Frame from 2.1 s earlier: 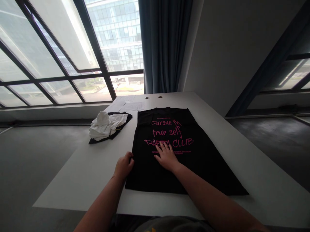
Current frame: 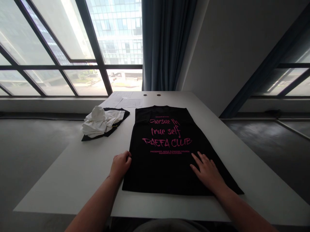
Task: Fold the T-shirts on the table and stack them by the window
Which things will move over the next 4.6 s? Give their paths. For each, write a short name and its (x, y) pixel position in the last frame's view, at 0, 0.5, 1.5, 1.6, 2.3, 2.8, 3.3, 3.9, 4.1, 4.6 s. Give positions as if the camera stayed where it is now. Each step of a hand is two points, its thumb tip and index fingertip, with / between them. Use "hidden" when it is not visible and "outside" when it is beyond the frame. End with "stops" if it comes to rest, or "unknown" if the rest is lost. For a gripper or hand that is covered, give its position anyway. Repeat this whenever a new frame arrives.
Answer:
black T-shirt with pink lettering: (170, 146) (167, 144) (164, 137) (164, 137) (167, 138) (176, 143) (177, 143) (177, 143) (177, 143) (179, 146)
left hand: (128, 157)/(130, 157) (129, 156)/(130, 155) (129, 156)/(132, 154) (129, 157)/(132, 155) (137, 171)/(145, 165) (163, 180)/(170, 175) (161, 160)/(161, 149) (158, 162)/(157, 147) (158, 160)/(156, 147) (154, 157)/(154, 146)
right hand: (191, 165)/(192, 154) (154, 134)/(155, 126) (140, 111)/(140, 109) (134, 115)/(134, 112) (141, 109)/(141, 110) (155, 116)/(157, 111) (156, 116)/(159, 112) (157, 116)/(160, 112) (157, 118)/(158, 113) (165, 155)/(160, 146)

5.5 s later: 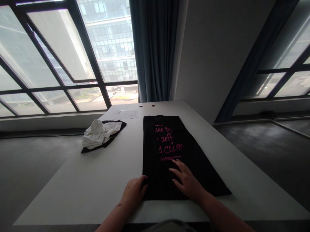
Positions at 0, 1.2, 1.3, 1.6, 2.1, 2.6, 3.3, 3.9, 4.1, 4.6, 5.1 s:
black T-shirt with pink lettering: (170, 153) (168, 155) (168, 155) (168, 155) (168, 155) (164, 155) (159, 155) (159, 153) (159, 151) (159, 149) (159, 148)
left hand: (145, 187)/(148, 181) (210, 191)/(213, 187) (213, 191)/(217, 187) (216, 193)/(220, 191) (198, 186)/(205, 187) (187, 183)/(197, 185) (165, 187)/(167, 183) (163, 174)/(161, 160) stops
right hand: (174, 179)/(169, 170) (221, 153)/(215, 153) (222, 153)/(216, 153) (217, 150)/(210, 151) (186, 129)/(182, 130) (176, 118)/(173, 120) (154, 133)/(155, 129) (155, 129)/(156, 125) (155, 125)/(156, 122) (159, 120)/(162, 117) (155, 122)/(157, 119)

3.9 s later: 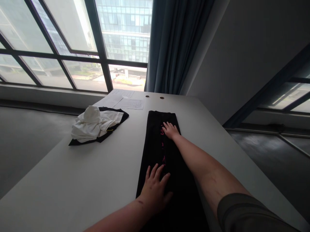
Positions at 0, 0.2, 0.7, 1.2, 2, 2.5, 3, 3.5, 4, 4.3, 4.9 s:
black T-shirt with pink lettering: (166, 160) (166, 157) (166, 153) (165, 153) (165, 158) (165, 166) (168, 174) (169, 177) (170, 178) (173, 191) (168, 162)
left hand: (172, 195)/(170, 174) (173, 195)/(170, 171) (173, 190)/(169, 170) (172, 192)/(169, 171) (171, 193)/(169, 171) (165, 198)/(168, 176) outside/(156, 223) (130, 220)/(144, 215) (134, 229)/(145, 226) (140, 229)/(144, 220) (144, 168)/(141, 167)
right hand: (162, 127)/(164, 123) (163, 123)/(164, 119) (168, 117)/(172, 114) (163, 118)/(165, 115) (179, 166)/(173, 156) (178, 210)/(173, 188) outside/(184, 222) outside/(197, 220) outside outside (192, 174)/(192, 173)

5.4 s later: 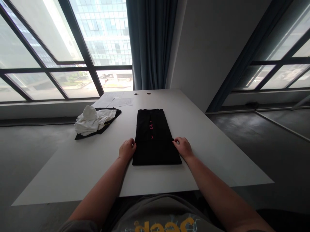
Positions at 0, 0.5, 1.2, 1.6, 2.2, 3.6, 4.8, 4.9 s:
black T-shirt with pink lettering: (154, 137) (154, 137) (154, 137) (154, 137) (154, 137) (156, 148) (156, 153) (156, 153)
left hand: (135, 144)/(134, 144) (135, 142)/(136, 140) (135, 142)/(135, 142) (134, 141)/(134, 141) (133, 156)/(134, 154) (134, 163)/(135, 160) (143, 119)/(142, 116) (142, 119)/(142, 115)
right hand: (174, 141)/(174, 143) (174, 142)/(173, 140) (173, 140)/(170, 139) (174, 139)/(174, 140) (179, 151)/(180, 153) (181, 157)/(179, 156) (162, 120)/(161, 116) (162, 119)/(161, 115)

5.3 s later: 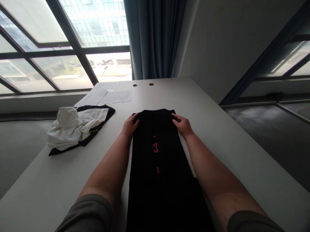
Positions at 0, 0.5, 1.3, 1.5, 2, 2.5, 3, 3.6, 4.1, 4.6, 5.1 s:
black T-shirt with pink lettering: (160, 169) (161, 176) (162, 184) stops
left hand: (138, 120)/(138, 113) (133, 138)/(133, 127) (147, 145)/(149, 137) (152, 148)/(153, 137) (132, 138)/(132, 134) (133, 138)/(134, 136) (134, 139)/(137, 136) (134, 140)/(134, 136) (134, 138)/(135, 136) (143, 149)/(142, 151) (142, 154)/(138, 154)
right hand: (172, 120)/(171, 114) (179, 136)/(183, 124) (174, 145)/(168, 135) (168, 148)/(166, 135) (182, 138)/(181, 136) (182, 138)/(181, 136) (181, 137)/(179, 134) (177, 142)/(175, 140) (175, 145)/(169, 141) (172, 150)/(170, 149) (173, 150)/(170, 148)

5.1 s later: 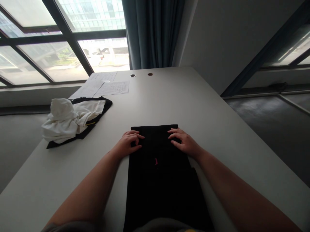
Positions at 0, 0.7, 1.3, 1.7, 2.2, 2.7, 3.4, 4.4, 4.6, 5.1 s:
black T-shirt with pink lettering: (160, 173) (161, 177) (161, 185) (159, 184) (159, 184) (160, 184) (160, 184) (162, 160) stops
left hand: (141, 146)/(136, 147) (129, 155)/(126, 156) (127, 192)/(131, 176) outside/(138, 212) (123, 221)/(137, 209) (125, 223)/(138, 210) (126, 218)/(138, 207) (136, 146)/(134, 145) (137, 145)/(134, 137) (149, 142)/(149, 141)
right hand: (172, 142)/(169, 141) (180, 149)/(178, 148) (197, 190)/(191, 179) (202, 224)/(188, 209) (209, 213)/(192, 199) (207, 211)/(194, 200) (208, 211)/(196, 197) (186, 147)/(185, 152) (187, 148)/(190, 150) (168, 148)/(167, 140)

